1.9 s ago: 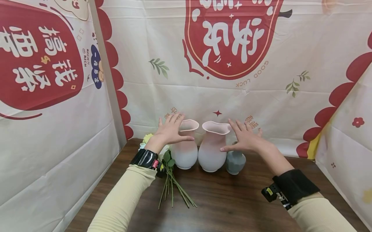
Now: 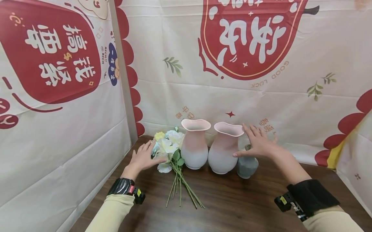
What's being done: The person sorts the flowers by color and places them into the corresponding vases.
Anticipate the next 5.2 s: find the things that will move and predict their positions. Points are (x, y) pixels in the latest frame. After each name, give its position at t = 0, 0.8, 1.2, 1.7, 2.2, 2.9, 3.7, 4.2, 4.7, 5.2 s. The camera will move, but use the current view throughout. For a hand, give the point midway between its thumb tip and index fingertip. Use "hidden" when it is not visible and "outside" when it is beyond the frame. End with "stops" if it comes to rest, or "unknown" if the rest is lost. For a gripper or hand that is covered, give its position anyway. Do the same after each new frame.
white iris flower: (167, 148) (167, 148) (167, 148) (167, 148) (166, 150) (167, 142) (137, 95) (167, 79) (181, 101) (191, 118)
left hand: (166, 149) (168, 165) (169, 167) (179, 172) (181, 167) (176, 164) (163, 112) (181, 95) unknown
right hand: (245, 138) (250, 140) (251, 140) (250, 141) (251, 142) (257, 148) (260, 152) (261, 152) (262, 154) (265, 157)

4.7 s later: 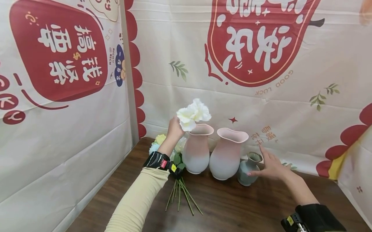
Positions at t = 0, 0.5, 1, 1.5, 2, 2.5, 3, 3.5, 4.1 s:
white iris flower: (184, 102) (194, 121) (208, 119) stops
white iris flower: (179, 142) (179, 142) (179, 142) (179, 142) (179, 142) (179, 142) (178, 142) (176, 136) (169, 117)
right hand: (260, 158) (263, 160) (262, 162) (260, 162) (258, 167) stops

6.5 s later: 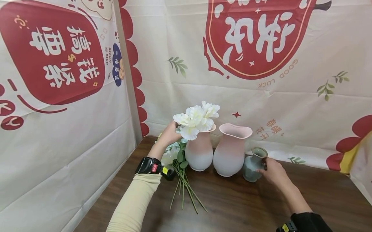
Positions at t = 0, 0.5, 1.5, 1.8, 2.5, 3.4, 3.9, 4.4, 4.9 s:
white iris flower: (170, 155) (170, 155) (170, 155) (168, 157) (167, 157) (167, 154) (166, 151) (163, 146) (162, 131)
left hand: (189, 126) (181, 138) (179, 161) (181, 168) (182, 169) (181, 166) (179, 164) (177, 159) (178, 144)

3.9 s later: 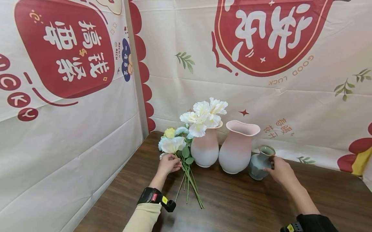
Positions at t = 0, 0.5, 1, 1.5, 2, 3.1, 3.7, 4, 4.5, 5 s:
white iris flower: (173, 146) (170, 141) (169, 126) (170, 109) (173, 89) (209, 95) (215, 124) stops
left hand: (185, 160) (183, 155) (185, 140) (188, 118) (193, 99) (215, 102) (204, 116) (195, 116) (181, 131) (188, 163)

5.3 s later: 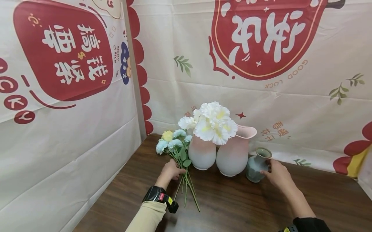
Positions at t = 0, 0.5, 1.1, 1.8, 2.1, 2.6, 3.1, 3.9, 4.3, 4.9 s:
light blue peony stem: (173, 148) (174, 149) (169, 143) (168, 120) (173, 115) (185, 105) (234, 92) (272, 91) (281, 96) (283, 107)
left hand: (188, 169) (185, 166) (182, 160) (182, 144) (185, 141) (201, 132) (238, 124) (271, 117) (277, 117) (277, 125)

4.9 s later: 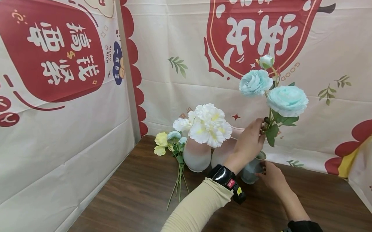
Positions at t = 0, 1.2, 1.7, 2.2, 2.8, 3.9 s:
light blue peony stem: (277, 110) (278, 132) (278, 141) stops
left hand: (272, 127) (269, 144) (261, 157) (248, 167) (209, 170) (187, 173)

